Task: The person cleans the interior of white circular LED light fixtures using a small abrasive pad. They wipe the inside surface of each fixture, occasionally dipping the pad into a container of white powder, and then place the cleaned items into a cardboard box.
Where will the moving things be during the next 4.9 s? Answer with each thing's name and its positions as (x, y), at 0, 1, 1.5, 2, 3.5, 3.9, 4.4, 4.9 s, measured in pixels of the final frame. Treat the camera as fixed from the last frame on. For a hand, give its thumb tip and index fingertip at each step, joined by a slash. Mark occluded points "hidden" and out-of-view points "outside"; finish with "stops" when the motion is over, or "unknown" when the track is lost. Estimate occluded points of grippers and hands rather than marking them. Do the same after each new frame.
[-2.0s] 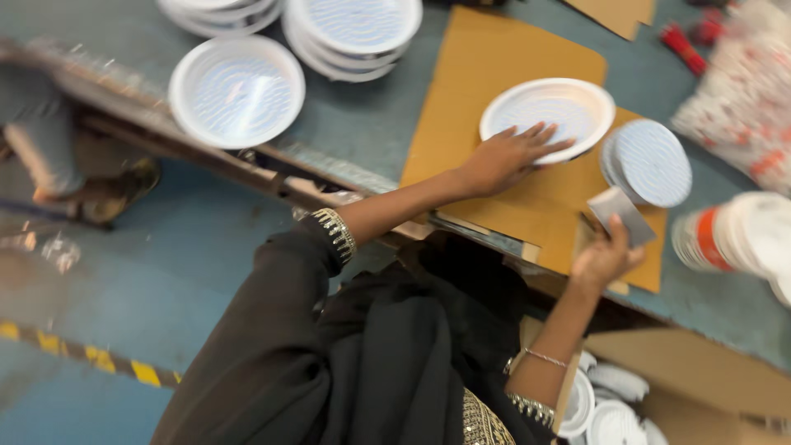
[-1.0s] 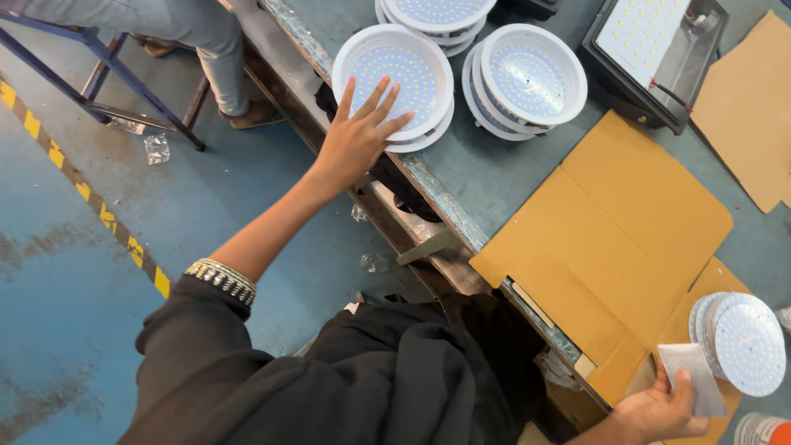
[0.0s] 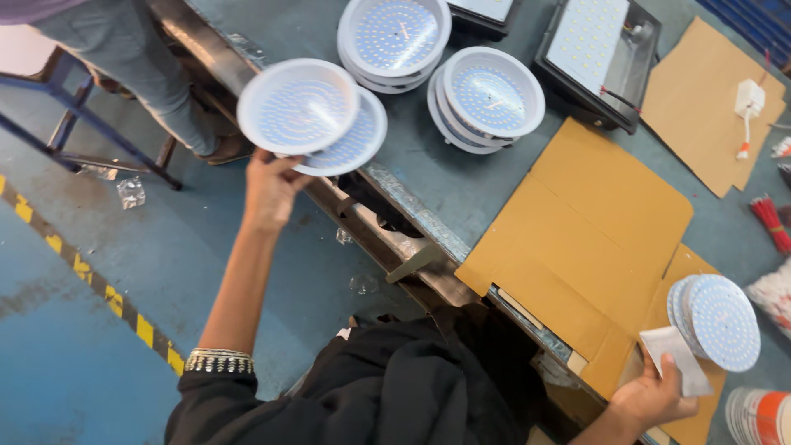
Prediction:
small flat grey scraper pad: (676, 360) (688, 373) (700, 393) (663, 429) (718, 286) (680, 247) (677, 272) (662, 275)
empty white round fixture housing: hidden hidden hidden hidden outside (652, 318) (648, 331) (631, 328)
right hand: (668, 357)/(689, 350) (680, 370)/(689, 369) (697, 398)/(698, 389) outside outside (672, 364)/(665, 360) (695, 401)/(665, 377) (680, 396)/(653, 379)

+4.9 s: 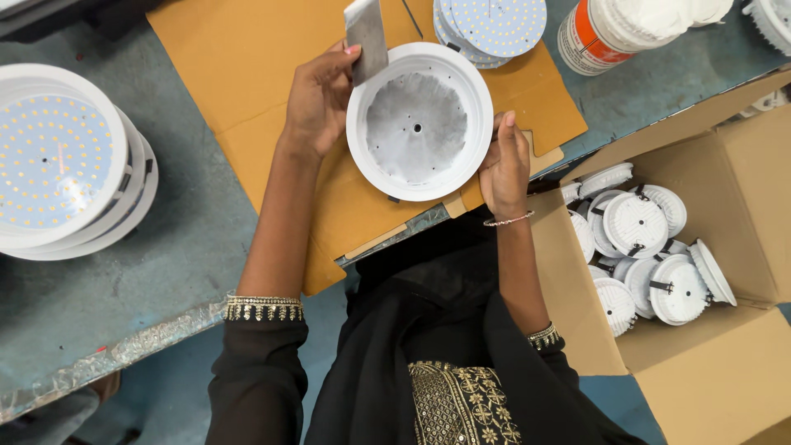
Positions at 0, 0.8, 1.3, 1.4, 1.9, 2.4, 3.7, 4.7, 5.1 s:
small flat grey scraper pad: (366, 40) (415, 42) outside outside outside outside (435, 58) (471, 74) (444, 73)
empty white round fixture housing: (419, 122) (424, 123) (416, 121) (412, 121) (412, 119) (400, 82) (410, 89) (425, 105) (423, 105)
left hand: (351, 50)/(374, 38) (400, 66)/(402, 58) (396, 76)/(403, 82) (390, 76)/(396, 83) (383, 74)/(393, 78) (354, 46)/(369, 48) (369, 29)/(392, 29) (405, 78)/(421, 31) (404, 78)/(421, 31)
right hand: (515, 118)/(486, 130) (429, 58)/(435, 72) outside outside outside outside (445, 77)/(441, 50) (464, 71)/(464, 95) (433, 86)/(431, 58)

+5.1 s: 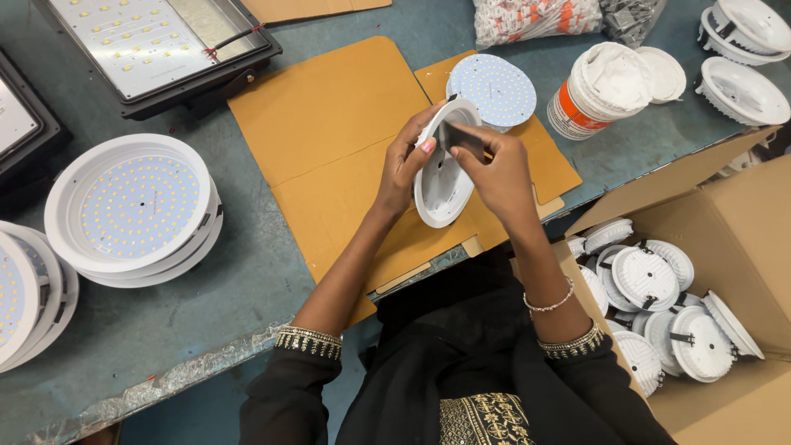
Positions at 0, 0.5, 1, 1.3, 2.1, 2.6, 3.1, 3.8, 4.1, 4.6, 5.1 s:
small flat grey scraper pad: (462, 140) (436, 211) (467, 174) (447, 182) (457, 147) (469, 142) (449, 175) (454, 139) (431, 159) (439, 126) (422, 183)
empty white round fixture housing: (447, 163) (441, 165) (441, 165) (442, 166) (442, 164) (445, 165) (443, 164) (431, 161) stops
left hand: (429, 143)/(442, 108) (418, 138)/(433, 108) (419, 139)/(434, 108) (422, 145)/(435, 110) (417, 148)/(428, 111) (418, 149)/(429, 113) (415, 147)/(427, 112) (401, 139)/(416, 108) (400, 138)/(413, 107) (397, 134)/(414, 107) (392, 132)/(411, 105)
right hand: (453, 150)/(451, 128) (448, 214)/(423, 190) (473, 185)/(466, 165) (457, 198)/(452, 178) (463, 155)/(462, 137) (472, 155)/(470, 138) (460, 188)/(447, 168) (459, 155)/(452, 133) (436, 174)/(432, 139) (431, 133)/(436, 130) (442, 191)/(424, 170)

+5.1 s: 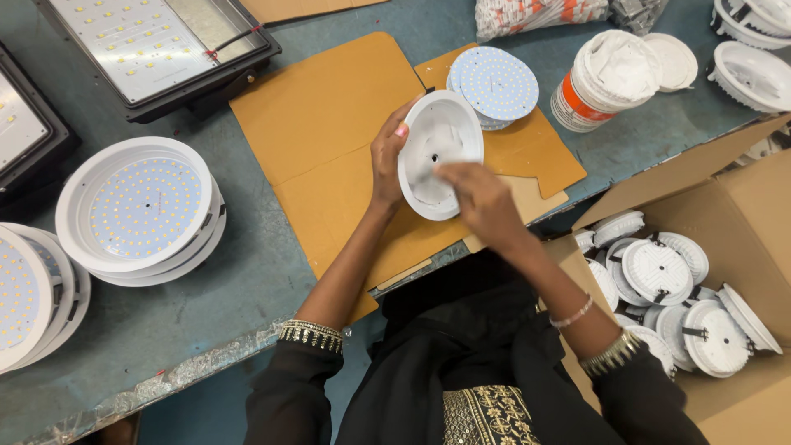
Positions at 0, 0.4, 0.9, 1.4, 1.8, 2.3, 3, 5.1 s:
small flat grey scraper pad: (433, 177) (422, 194) (455, 173) (436, 153) (443, 158) (441, 118) (419, 151) hidden
empty white round fixture housing: (440, 155) (437, 154) (435, 154) (434, 153) (435, 151) (432, 153) (434, 151) (444, 90)
left hand: (402, 127)/(420, 100) (397, 126)/(416, 99) (397, 129)/(414, 100) (396, 132)/(413, 99) (397, 129)/(413, 97) (395, 131)/(412, 101) (393, 128)/(412, 99) (406, 61)/(424, 57)
right hand: (452, 184)/(434, 165) (437, 199)/(417, 180) (471, 190)/(461, 171) (440, 164)/(437, 144) (446, 175)/(447, 152) (434, 124)/(440, 128) (435, 176)/(425, 149) unknown

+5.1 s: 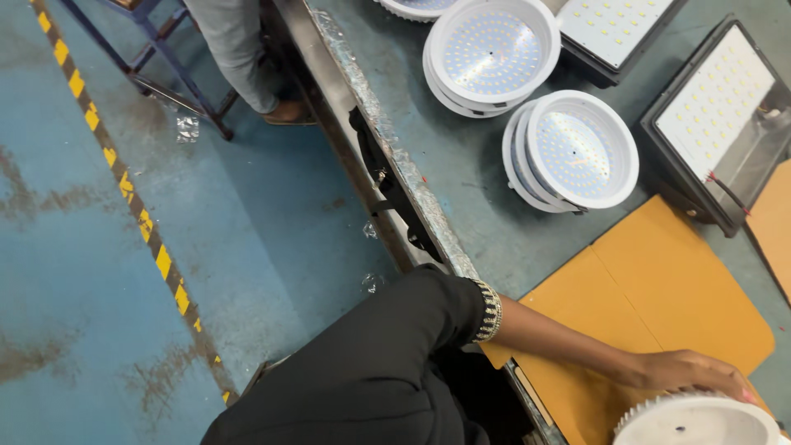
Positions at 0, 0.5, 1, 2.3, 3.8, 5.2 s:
empty white round fixture housing: (695, 423) (682, 408) (669, 425) outside outside hidden
stack of white round LED fixtures: (493, 54) (493, 54) (493, 54) (493, 54) (424, 139) (211, 129)
stack of white round LED fixtures: (575, 151) (575, 151) (575, 151) (575, 151) (490, 278) (362, 126)
left hand: (741, 392)/(746, 409) (749, 406)/(750, 408) (720, 376)/(716, 372) (461, 331)/(452, 327) (385, 130)/(387, 134) (190, 149)/(192, 130)

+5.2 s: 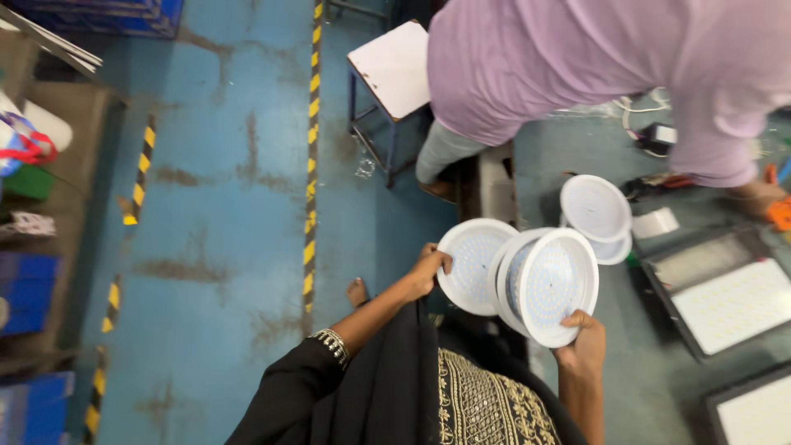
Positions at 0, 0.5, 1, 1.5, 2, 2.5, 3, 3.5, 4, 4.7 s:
stack of white round LED fixtures: (478, 266) (358, 141) (320, 0) outside outside outside outside outside outside hidden
stack of white round LED fixtures: (550, 287) (425, 163) outside outside outside outside outside outside outside hidden
left hand: (454, 261)/(451, 241) (337, 156)/(328, 147) (322, 3)/(316, 12) outside outside outside outside outside outside (325, 45)/(320, 52)
right hand: (566, 321)/(559, 295) (443, 187)/(436, 170) (369, 7)/(372, 0) outside outside outside outside outside (299, 21)/(296, 35) (251, 180)/(250, 186)

